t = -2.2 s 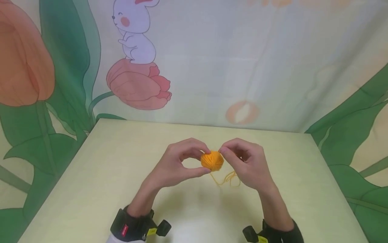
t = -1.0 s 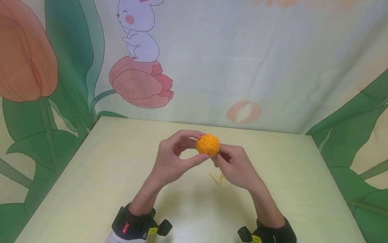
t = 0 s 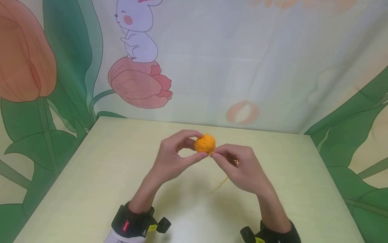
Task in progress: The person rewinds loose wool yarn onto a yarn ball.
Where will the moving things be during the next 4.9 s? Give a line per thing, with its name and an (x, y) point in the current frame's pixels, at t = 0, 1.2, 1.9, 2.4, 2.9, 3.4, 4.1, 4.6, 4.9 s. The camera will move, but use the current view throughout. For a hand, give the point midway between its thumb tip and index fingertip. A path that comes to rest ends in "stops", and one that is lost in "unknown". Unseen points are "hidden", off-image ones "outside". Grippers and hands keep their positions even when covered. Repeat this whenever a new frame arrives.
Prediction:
orange yarn ball: (205, 144) (213, 163) (203, 144) (199, 138) (203, 143) (210, 156) (213, 165) (205, 146) (200, 137)
left hand: (200, 144) (204, 160) (197, 144) (193, 139) (198, 143) (203, 155) (204, 161) (198, 144) (194, 138)
right hand: (205, 154) (211, 147) (201, 152) (200, 157) (205, 156) (213, 152) (212, 147) (205, 146) (200, 151)

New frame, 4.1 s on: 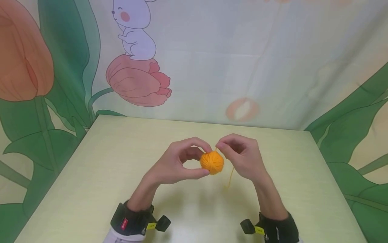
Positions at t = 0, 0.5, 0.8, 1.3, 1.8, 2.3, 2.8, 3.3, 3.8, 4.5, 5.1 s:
orange yarn ball: (212, 163) (204, 143) (199, 135) (199, 133) (203, 140) (209, 148) (213, 160) (212, 154) (205, 142) (203, 139) (207, 146)
left hand: (203, 159) (197, 142) (193, 136) (193, 135) (197, 140) (202, 148) (205, 158) (205, 152) (199, 141) (197, 139) (202, 145)
right hand: (211, 144) (205, 143) (200, 149) (198, 155) (205, 152) (213, 148) (215, 143) (209, 143) (204, 149) (202, 154) (209, 151)

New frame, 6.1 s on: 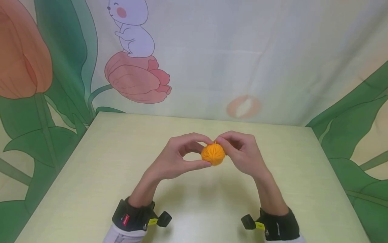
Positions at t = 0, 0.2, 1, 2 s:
orange yarn ball: (213, 154) (213, 150) (203, 140) (204, 152)
left hand: (205, 152) (204, 148) (196, 139) (199, 150)
right hand: (209, 141) (207, 142) (200, 151) (203, 154)

